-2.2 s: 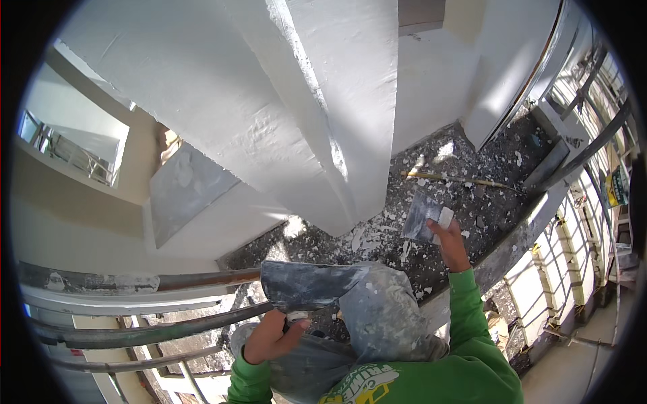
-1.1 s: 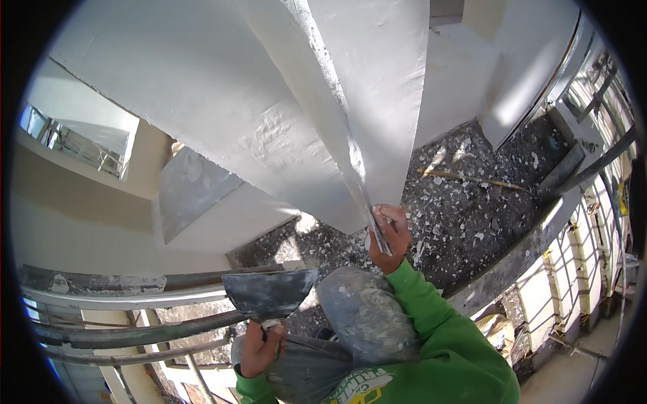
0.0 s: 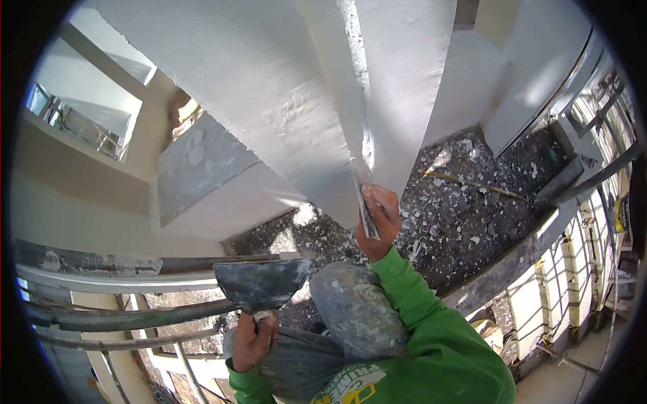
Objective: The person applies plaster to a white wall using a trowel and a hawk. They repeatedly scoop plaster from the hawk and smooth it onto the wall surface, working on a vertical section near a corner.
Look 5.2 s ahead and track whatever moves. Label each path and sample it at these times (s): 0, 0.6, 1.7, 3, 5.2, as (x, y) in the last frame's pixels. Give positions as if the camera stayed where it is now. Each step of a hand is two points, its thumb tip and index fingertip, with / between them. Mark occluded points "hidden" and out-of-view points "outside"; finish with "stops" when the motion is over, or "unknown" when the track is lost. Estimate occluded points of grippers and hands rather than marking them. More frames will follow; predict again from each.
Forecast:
small rectangular metal scraper: (365, 207) (366, 168) (370, 118) hidden (459, 268)
wide putty knife with handle: (261, 287) (265, 282) (272, 275) (279, 267) (287, 264)
left hand: (271, 320)/(269, 308) (274, 316)/(272, 302) (276, 312)/(277, 298) (282, 308)/(284, 293) (283, 309)/(277, 306)
right hand: (358, 219)/(361, 188) (360, 169)/(362, 150) (364, 126)/(364, 94) unknown

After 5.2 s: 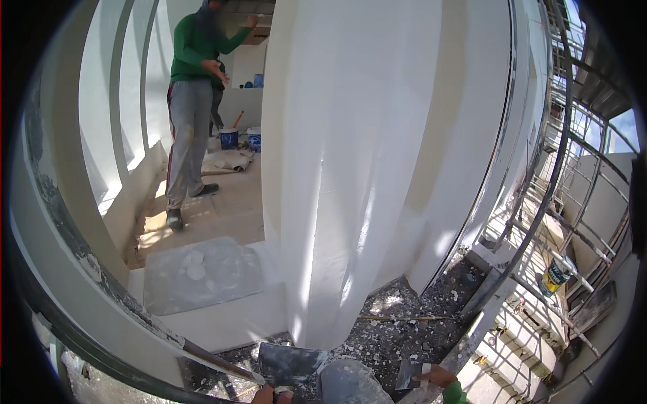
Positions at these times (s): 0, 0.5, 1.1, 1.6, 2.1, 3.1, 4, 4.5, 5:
small rectangular metal scraper: (410, 375) (415, 332) outside outside outside (449, 64) (435, 140) (418, 207) (435, 359)
wide putty knife with handle: (290, 365) (286, 361) (299, 356) (301, 357) (297, 360) (296, 365) stops
left hand: (287, 398)/(277, 399) (289, 397)/(280, 398) (294, 391)/(290, 391) (294, 391)/(291, 386) (292, 394)/(283, 395) (296, 400)/(287, 397) (296, 403)/(285, 401) (297, 401)/(295, 388) (294, 402)/(289, 393)
right hand: (415, 382)/(413, 378) (418, 338)/(424, 338) outside outside outside/(456, 9) (439, 75)/(447, 94) (425, 151)/(428, 149) (407, 212)/(413, 207) (437, 360)/(444, 352)

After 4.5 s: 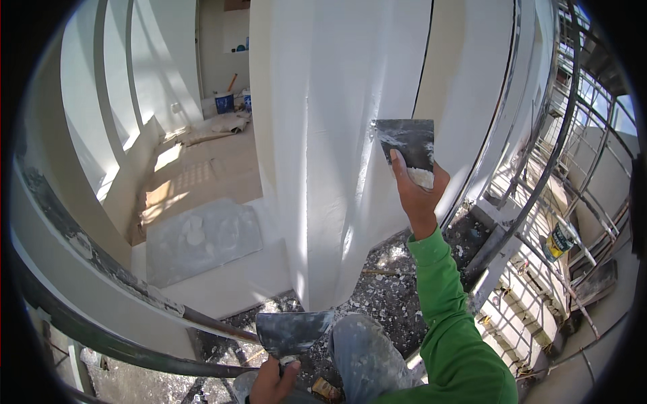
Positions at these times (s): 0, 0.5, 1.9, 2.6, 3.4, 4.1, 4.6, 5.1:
small rectangular metal scraper: (408, 147) (436, 313) (305, 318) (274, 304) (305, 265) (297, 184) (297, 109) (302, 35)
wide putty knife with handle: (291, 334) (293, 330) (313, 343) (440, 254) (419, 249) (404, 248) (394, 243) (396, 241)
left hand: (296, 363)/(293, 350) (294, 364)/(289, 355) (335, 366)/(327, 349) (275, 312)/(271, 298) (305, 287)/(310, 272) (294, 222)/(304, 195) (285, 155)/(298, 114) (280, 89)/(302, 40)
right hand: (397, 153)/(403, 147) (438, 315)/(445, 306) (336, 386)/(327, 366) (411, 311)/(405, 301) (408, 304)/(414, 287) (398, 306)/(405, 288) (390, 299)/(391, 297) (390, 297)/(388, 291)

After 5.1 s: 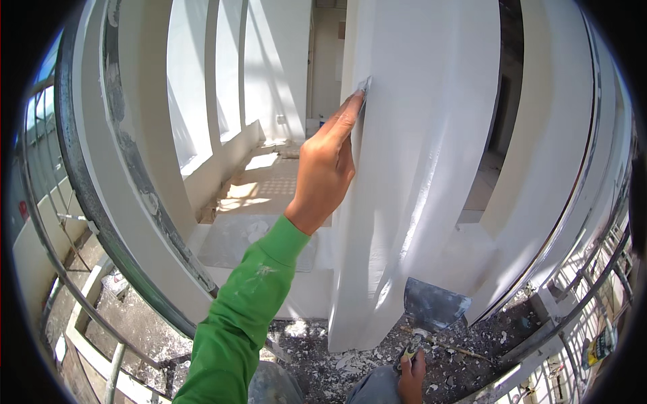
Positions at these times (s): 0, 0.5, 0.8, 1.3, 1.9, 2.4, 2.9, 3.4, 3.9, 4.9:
small rectangular metal scraper: (364, 89) (368, 12) outside outside (248, 100) (292, 333) (300, 395) (308, 358) (374, 354) (386, 359)
wide putty knife with handle: (433, 307) (433, 306) (434, 305) (440, 305) (450, 316) (458, 332) (263, 323) (251, 307) (294, 371) (268, 351)
left hand: (343, 136)/(362, 94) (342, 57)/(364, 19) (349, 7)/outside outside (249, 136)/(240, 110) (278, 343)/(279, 330) (289, 381)/(292, 385) (269, 358)/(269, 351) (271, 389)/(288, 374) (249, 362)/(254, 354)
right hand: (403, 358)/(405, 352) (405, 358)/(410, 349) (404, 357)/(408, 345) (396, 362)/(406, 344) (406, 357)/(408, 348) (396, 366)/(399, 356) (290, 382)/(294, 355) (301, 371)/(310, 356) (374, 344)/(359, 336) (388, 361)/(393, 358)

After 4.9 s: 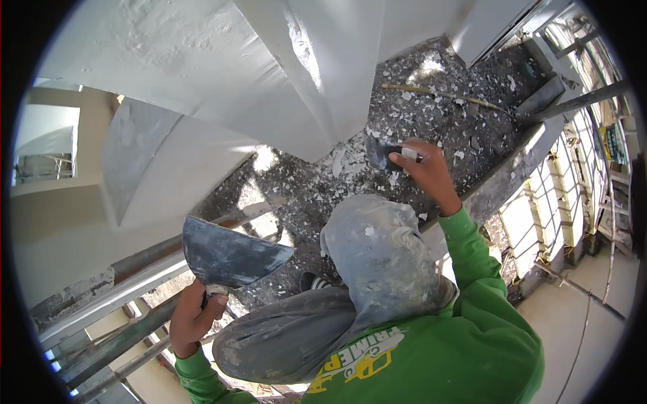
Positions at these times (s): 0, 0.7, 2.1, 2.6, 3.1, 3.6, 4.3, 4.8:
small rectangular metal scraper: (389, 154) (348, 178) (353, 136) (351, 136) (354, 138) (361, 164) (349, 131) (342, 116)
wide putty knife with handle: (231, 258) (310, 254) (323, 256) (328, 260) (330, 258) (331, 260) (323, 253) (321, 257)
left hand: (222, 297)/(221, 277) (300, 281)/(298, 267) (313, 285)/(308, 278) (319, 289)/(312, 281) (320, 287)/(313, 280) (318, 288)/(310, 282) (311, 280)/(302, 271) (310, 286)/(301, 276)
right hand: (395, 157)/(399, 146) (349, 175)/(357, 172) (366, 139)/(359, 137) (363, 138)/(355, 135) (364, 141)/(356, 139) (367, 163)/(365, 157) (360, 134)/(360, 125) (356, 120)/(358, 109)

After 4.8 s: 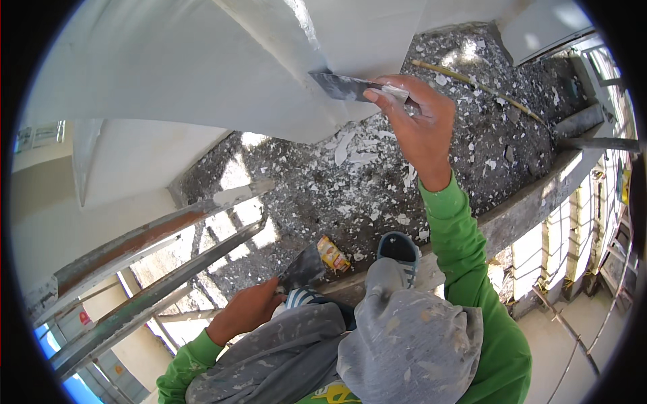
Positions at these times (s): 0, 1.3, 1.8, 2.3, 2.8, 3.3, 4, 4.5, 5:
small rectangular metal scraper: (352, 88) (347, 87) (341, 90) (358, 102) (417, 266) (388, 142) (340, 127) (337, 124) (351, 141)
wide putty knife with handle: (303, 268) (310, 262) (315, 260) (302, 268) (299, 264) stops
left hand: (284, 302)/(276, 288) (288, 293)/(279, 281) (295, 291)/(285, 278) (285, 301)/(276, 287) (282, 299)/(273, 284) (283, 300)/(273, 285) (279, 300)/(273, 288) stops
right hand: (374, 97)/(379, 81) (364, 88)/(369, 78) (361, 94)/(364, 80) (376, 110)/(380, 96) (423, 265)/(419, 255) (394, 149)/(395, 127) (343, 141)/(337, 110) (341, 138)/(332, 109) (343, 138)/(341, 116)

